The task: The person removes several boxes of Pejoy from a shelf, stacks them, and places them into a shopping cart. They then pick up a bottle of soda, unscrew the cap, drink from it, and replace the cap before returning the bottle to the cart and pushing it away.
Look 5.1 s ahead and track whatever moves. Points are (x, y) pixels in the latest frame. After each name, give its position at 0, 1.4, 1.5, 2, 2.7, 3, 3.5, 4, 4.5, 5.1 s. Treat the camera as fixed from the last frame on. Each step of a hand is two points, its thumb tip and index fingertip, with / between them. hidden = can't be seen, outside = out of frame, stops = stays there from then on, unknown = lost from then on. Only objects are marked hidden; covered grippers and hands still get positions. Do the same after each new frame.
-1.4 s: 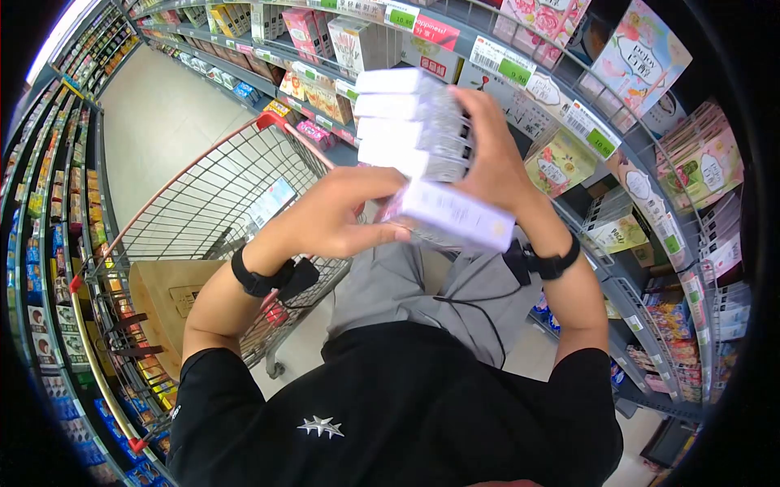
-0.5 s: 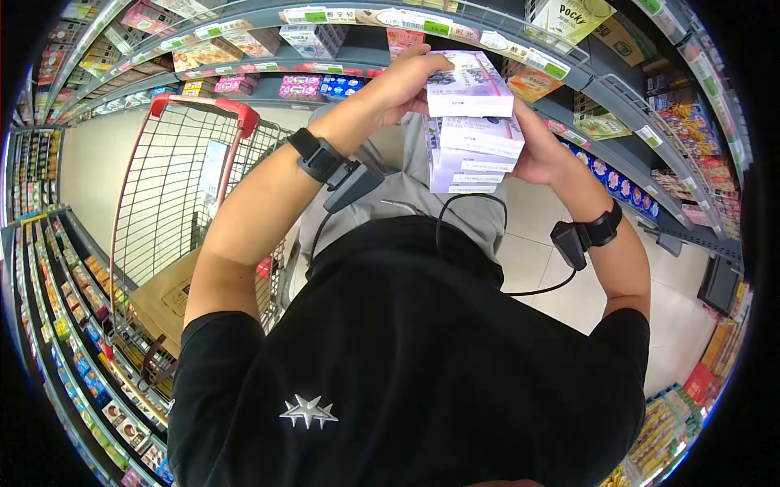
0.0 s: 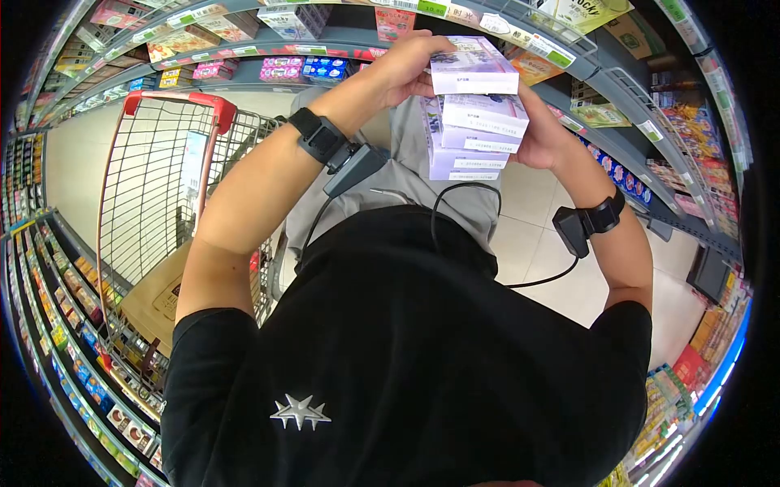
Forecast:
stack of purple Pejoy boxes: (475, 107) (496, 112) (497, 114) (485, 100) (476, 109) (468, 127) (496, 108) (504, 108) (500, 104) (342, 8)
left hand: (454, 45)/(450, 49) (452, 86)/(450, 67) (471, 91)/(456, 61) (467, 67)/(471, 44) (441, 68)/(464, 53) (442, 107)/(446, 58) (459, 75)/(472, 31) (482, 81)/(481, 30) (452, 152)/(460, 40) (309, 30)/outside
right hand: (508, 69)/(466, 94) (535, 120)/(511, 104) (527, 118)/(506, 104) (477, 161)/(513, 80) (478, 179)/(523, 64) (478, 192)/(498, 70) (499, 181)/(519, 74) (493, 147)/(519, 82) (493, 161)/(499, 100) (356, 41)/outside

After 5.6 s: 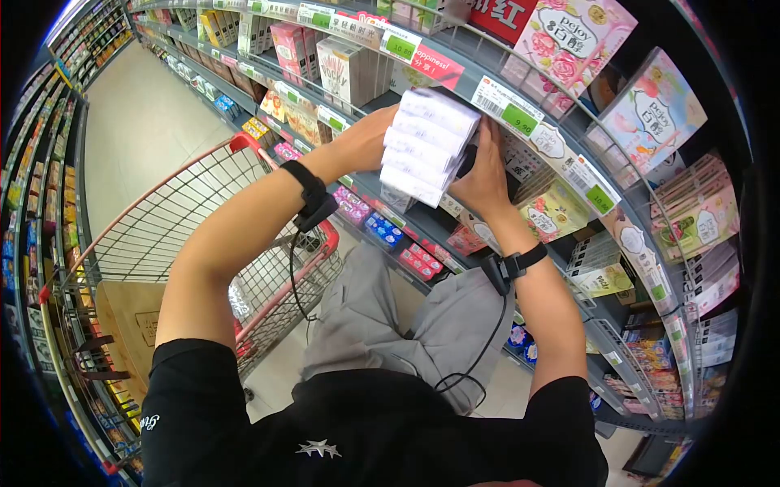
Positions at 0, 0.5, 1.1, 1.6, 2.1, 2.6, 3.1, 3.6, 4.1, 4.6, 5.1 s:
stack of purple Pejoy boxes: (427, 146) (445, 128) (454, 135) stops
light blue Pejoy box: (244, 229) (244, 229) (244, 229) (244, 229) (244, 229) (244, 229) (265, 232) (214, 194) (461, 260) (456, 303) (449, 227)
pair of light blue Pejoy boxes: (652, 116) (652, 116) (652, 116) (652, 116) (652, 116) (652, 116) (652, 116) (652, 116) (652, 116) (675, 141) (482, 296)
left hand: (419, 158)/(439, 131) (420, 157)/(434, 127) (412, 61)/(428, 77) (441, 85)/(463, 96) (345, 96)/(358, 89) (197, 183)/(207, 185) (265, 239)/(255, 231) (199, 187)/(229, 174) (454, 170)/(515, 212) (451, 302)/(501, 250) (428, 194)/(430, 172)
right hand: (439, 166)/(483, 113) (439, 160)/(489, 111) (483, 125)/(490, 111) (496, 123)/(488, 109) (447, 168)/(445, 151) (276, 227)/(276, 223) (282, 223)/(281, 220) (307, 229)/(303, 208) (672, 119)/(709, 128) (651, 160)/(678, 146) (522, 263)/(488, 241)

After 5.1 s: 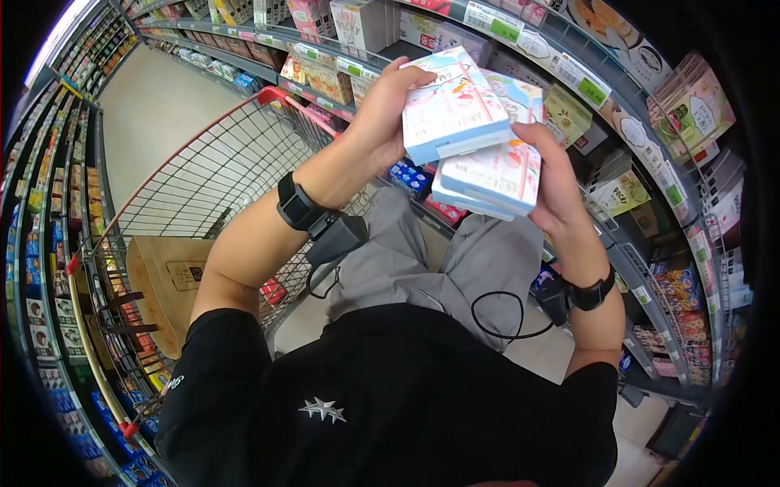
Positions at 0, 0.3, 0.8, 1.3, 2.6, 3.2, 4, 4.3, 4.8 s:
light blue Pejoy box: (453, 103) (454, 102) (452, 109) (459, 115) (540, 242) (529, 250) (642, 86) (623, 24) (618, 28)
pair of light blue Pejoy boxes: (494, 164) (484, 162) (477, 159) (474, 163) (556, 217) (545, 224) (669, 40) outside (634, 7)
left hand: (430, 73)/(432, 66) (431, 78)/(442, 79) (430, 83)/(450, 92) (437, 88)/(450, 94) (553, 236)/(547, 181) (532, 253)/(534, 203) (611, 49)/outside (640, 30)/(612, 7) outside
right hand: (520, 122)/(490, 117) (512, 113)/(478, 112) (506, 109)/(469, 114) (500, 110)/(465, 111) (568, 252)/(575, 214) (539, 248)/(558, 221) (653, 82)/(685, 46) (630, 34)/(638, 30) (670, 11)/(635, 2)

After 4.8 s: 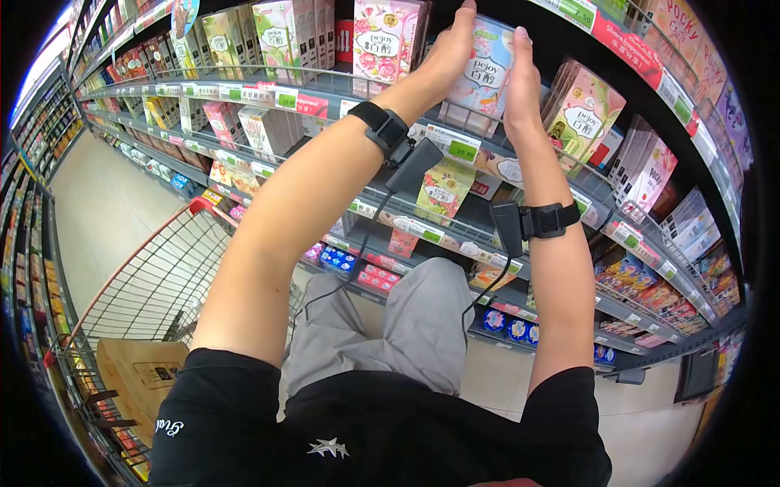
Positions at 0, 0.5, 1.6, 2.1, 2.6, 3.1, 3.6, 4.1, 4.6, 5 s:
pair of light blue Pejoy boxes: (490, 49) hidden hidden hidden hidden hidden hidden hidden (465, 69) (465, 69)
red-labeled cola bottle: (223, 371) (223, 371) (223, 371) (223, 371) (205, 358) (118, 279) (382, 288) (380, 298) (353, 299) (351, 292)
yellow bottle cap: hidden hidden hidden (187, 340) (189, 336) (122, 253) (417, 255) (424, 267) (385, 272) (379, 263)
left hand: (467, 6)/(486, 41) (368, 256)/(386, 223) (215, 357)/(208, 341) (175, 321)/(175, 326) (210, 348)/(207, 351) (168, 293)/(147, 255) (399, 313)/(389, 267) (389, 328)/(392, 288) (364, 325)/(371, 283) (362, 318)/(366, 275)
right hand: (524, 34)/(493, 41) (601, 445)/(464, 471) outside (317, 312)/(307, 312) (349, 279)/(343, 280) (310, 289)/(310, 285) (394, 261)/(430, 265) (401, 285)/(432, 270) (385, 288)/(376, 264) (388, 280)/(358, 253)

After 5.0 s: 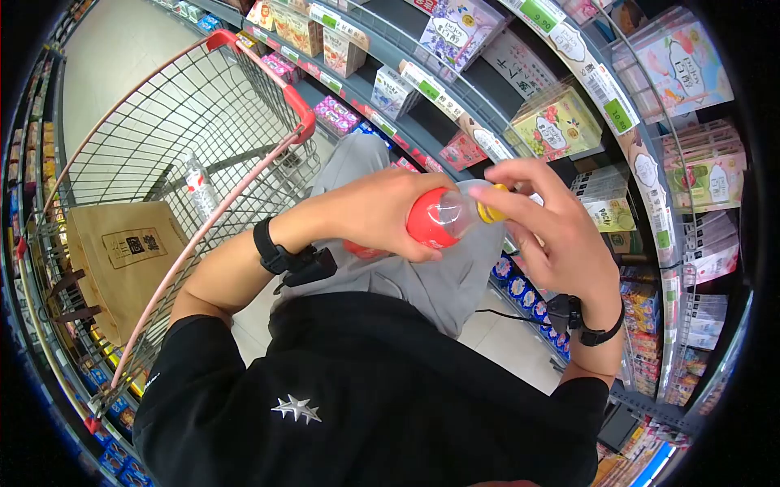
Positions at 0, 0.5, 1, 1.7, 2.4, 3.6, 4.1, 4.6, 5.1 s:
red-labeled cola bottle: (429, 220) (420, 220) (487, 258) hidden hidden hidden hidden hidden hidden
left hand: (433, 261)/(452, 201) (424, 257)/(444, 203) (495, 301)/(548, 214) unknown
right hand: (499, 233)/(485, 184) (504, 229)/(493, 221) (453, 165)/(444, 159) (410, 166)/(406, 157) stops

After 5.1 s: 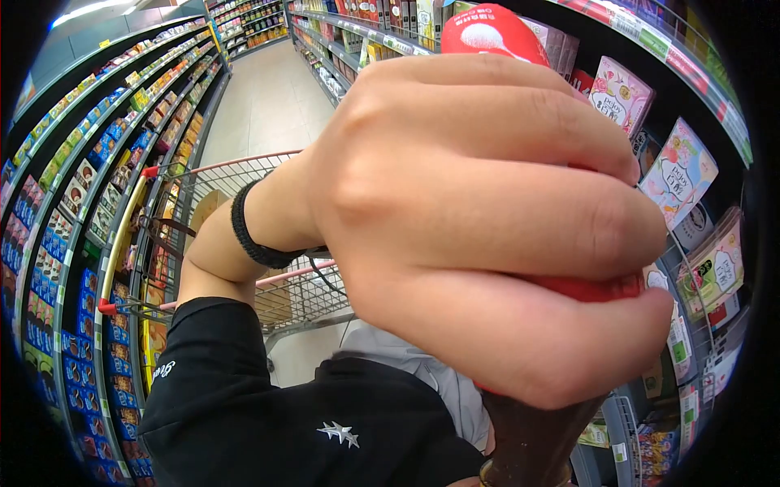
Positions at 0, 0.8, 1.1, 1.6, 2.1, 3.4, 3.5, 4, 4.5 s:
red-labeled cola bottle: (530, 250) (468, 290) (452, 278) (460, 296) (454, 301) (416, 314) (423, 300) (409, 263) (271, 197)
yellow bottle cap: hidden hidden (502, 281) (491, 275) (492, 291) (473, 287) (474, 278) (460, 240) (261, 152)
left hand: (610, 262)/(628, 252) (471, 306)/(494, 251) (456, 313)/(471, 263) (457, 316)/(474, 284) (449, 321)/(471, 294) (427, 330)/(448, 312) (434, 317)/(446, 293) (419, 290)/(429, 252) (273, 194)/(272, 175)
right hand: (484, 298)/(484, 290) (485, 299)/(485, 291) (497, 289)/(501, 268) (501, 288)/(491, 270) (501, 291)/(499, 281) (465, 280)/(485, 287) (470, 265)/(484, 282) (480, 255)/(489, 272) (507, 327)/(511, 324)

